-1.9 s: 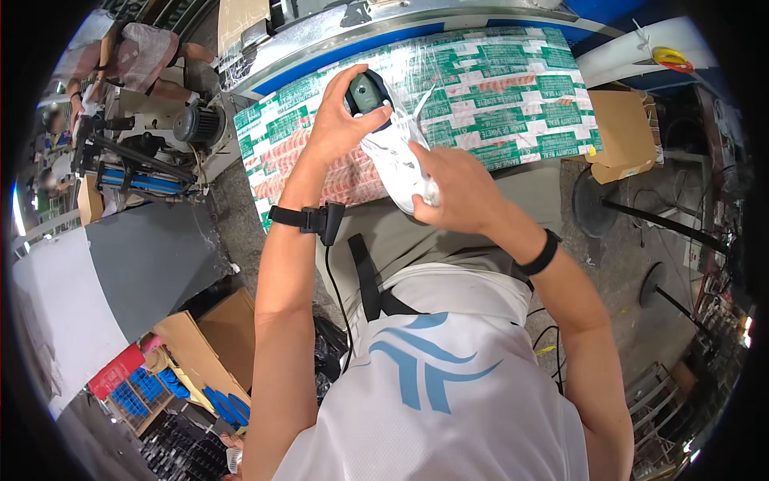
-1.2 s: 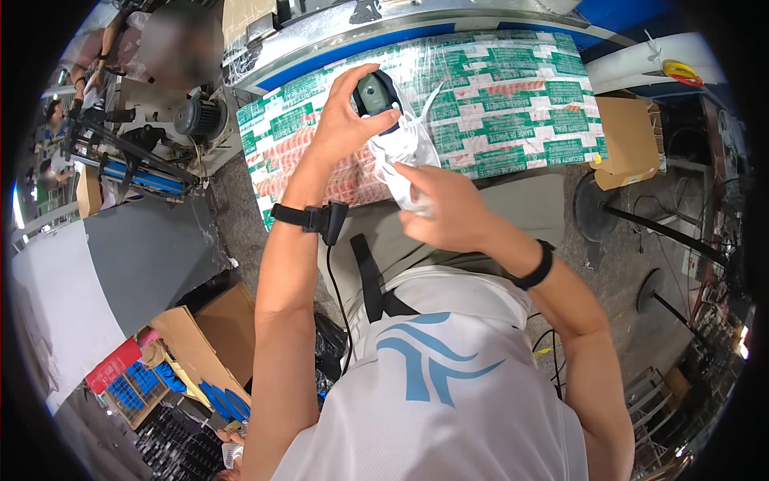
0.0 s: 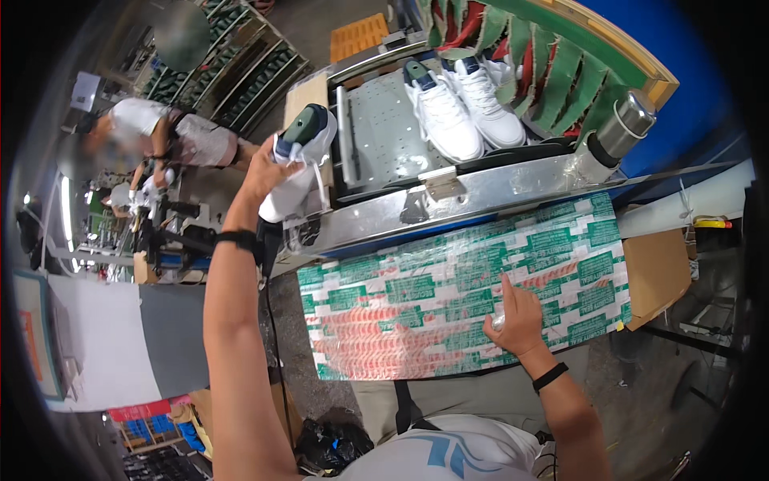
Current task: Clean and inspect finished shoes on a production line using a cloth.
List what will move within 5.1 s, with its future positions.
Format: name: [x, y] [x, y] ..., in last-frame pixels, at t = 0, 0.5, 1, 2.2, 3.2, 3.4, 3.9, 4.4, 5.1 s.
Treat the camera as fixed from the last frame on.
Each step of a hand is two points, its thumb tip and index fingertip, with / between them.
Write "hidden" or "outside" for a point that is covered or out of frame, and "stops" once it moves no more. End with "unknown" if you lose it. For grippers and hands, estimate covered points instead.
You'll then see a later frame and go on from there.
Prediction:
white sneaker with green last: [297, 160] [277, 150] hidden hidden hidden hidden hidden hidden hidden
white sneaker with green last: [445, 115] [422, 125] [341, 122] [411, 353] [423, 346] stops
lace hook with cloth-wrapped handle: [497, 322] [476, 324] [480, 317] [426, 374] [448, 374] [450, 372] [457, 395] [433, 405] [456, 415]
left hand: [302, 167]/[289, 135] [417, 98]/[401, 101] [298, 105]/[324, 105] [417, 312]/[406, 260] [438, 317]/[428, 262] [434, 315]/[427, 268] stops
right hand: [493, 314]/[505, 274] [467, 322]/[481, 281] [470, 313]/[489, 271] [420, 370]/[411, 336] [439, 373]/[443, 332] [441, 370]/[443, 329] [443, 397]/[443, 356] [420, 409]/[420, 366] [448, 411]/[448, 370]

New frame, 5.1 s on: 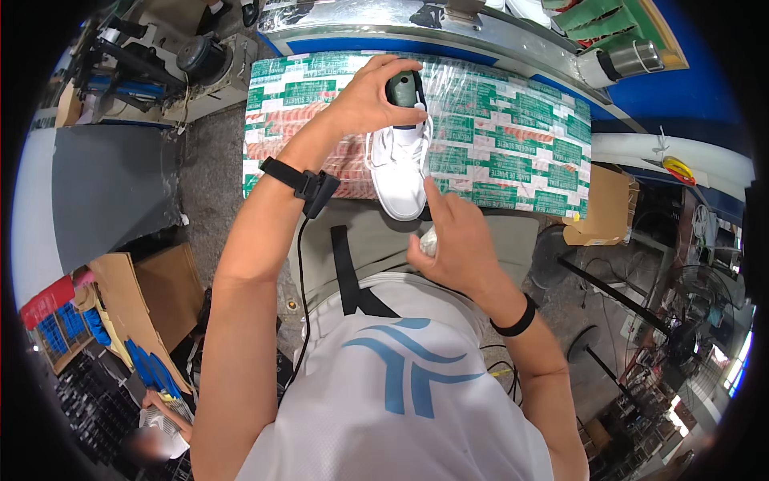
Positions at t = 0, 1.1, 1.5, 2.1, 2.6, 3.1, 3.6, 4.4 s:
white sneaker with green last: [400, 148] [405, 145] [392, 142] [341, 130] outside outside stops
white sneaker with green last: outside outside outside outside outside outside outside [400, 133]
lace hook with cloth-wrapped handle: [428, 242] [412, 211] [425, 228] [449, 156] [474, 163] [452, 158] [450, 152] hidden
left hand: [419, 115]/[418, 67] [422, 118]/[421, 67] [401, 117]/[414, 64] [329, 126]/[312, 97] [325, 1]/outside outside outside [318, 109]/[317, 106]
right hand: [414, 237]/[429, 177] [402, 207]/[415, 154] [404, 235]/[408, 174] [443, 155]/[475, 120] [466, 155]/[496, 123] [443, 156]/[473, 121] [440, 146]/[475, 114] [424, 142]/[464, 109]

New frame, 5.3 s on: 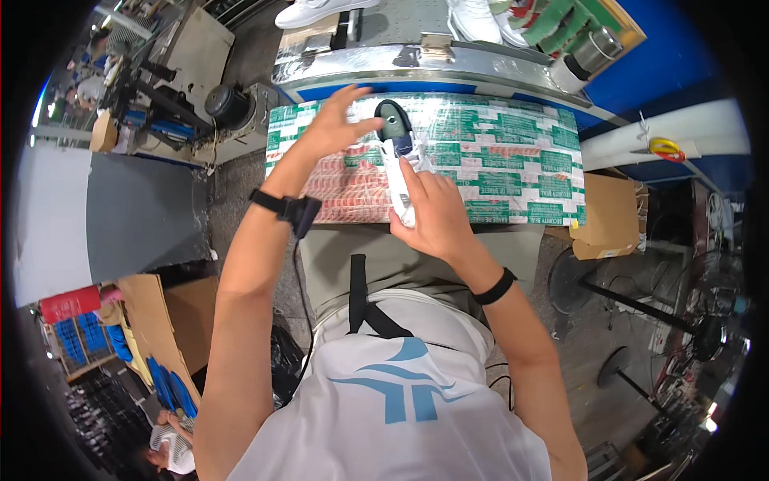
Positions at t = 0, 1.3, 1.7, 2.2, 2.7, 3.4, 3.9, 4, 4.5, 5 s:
white sneaker with green last: [401, 161] [407, 173] [414, 178] [406, 180] stops
lace hook with cloth-wrapped handle: [408, 216] [435, 204] [456, 219] [487, 271] [443, 215] [410, 231] [423, 243] [410, 238] [402, 237] [445, 224]
left hand: [379, 125]/[366, 89] [414, 148]/[405, 106] [430, 156]/[436, 111] [412, 153]/[411, 109] [415, 154]/[413, 109] [420, 156]/[417, 112] [418, 155]/[414, 111] [421, 155]/[417, 111] [420, 155]/[412, 112] [415, 154]/[414, 109]
right hand: [396, 215]/[404, 161] [429, 200]/[429, 152] [444, 218]/[453, 171] [473, 277]/[474, 223] [426, 218]/[433, 170] [402, 231]/[404, 181] [413, 246]/[413, 192] [402, 235]/[403, 185] [394, 235]/[400, 184] [427, 229]/[434, 189]

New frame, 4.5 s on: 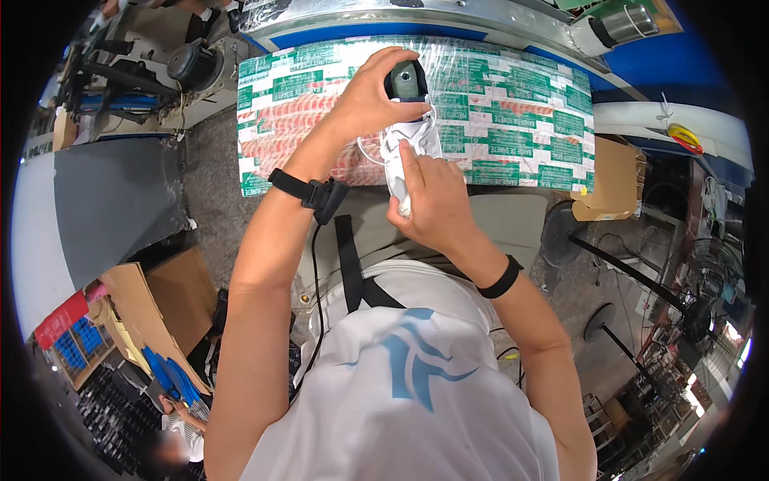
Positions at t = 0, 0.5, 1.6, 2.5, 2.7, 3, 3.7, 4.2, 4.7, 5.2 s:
white sneaker with green last: [410, 139] [416, 140] [426, 136] [440, 139] [438, 138] [429, 126] outside outside stops
lace hook with cloth-wrapped handle: [405, 206] [454, 191] [445, 195] [439, 201] [442, 228] [445, 170] [464, 134] [458, 141] stops
left hand: [423, 110]/[414, 59] [417, 108]/[416, 56] [410, 109]/[412, 56] [410, 107]/[413, 54] [405, 109]/[407, 56] [366, 114]/[348, 69] outside outside outside outside
right hand: [395, 202]/[402, 145] [434, 198]/[441, 150] [426, 199]/[436, 149] [422, 198]/[436, 146] [429, 225]/[439, 171] [426, 172]/[448, 132] [457, 129]/[466, 105] [450, 135]/[456, 112] stops

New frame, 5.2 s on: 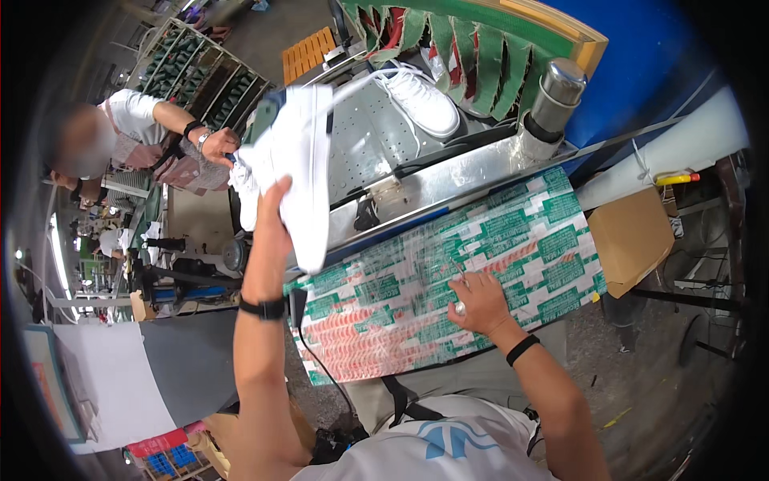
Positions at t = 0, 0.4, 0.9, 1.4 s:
white sneaker with green last: [297, 168] [388, 317] [389, 330] [384, 336]
lace hook with cloth-wrapped handle: [460, 308] [461, 291] [433, 359] [407, 356]
left hand: [286, 180]/[300, 169] [400, 326]/[370, 310] [352, 321]/[353, 323] [385, 306]/[372, 265]
right hand: [454, 303]/[454, 284] [452, 289]/[451, 271] [421, 361]/[417, 319] [398, 360]/[379, 323]

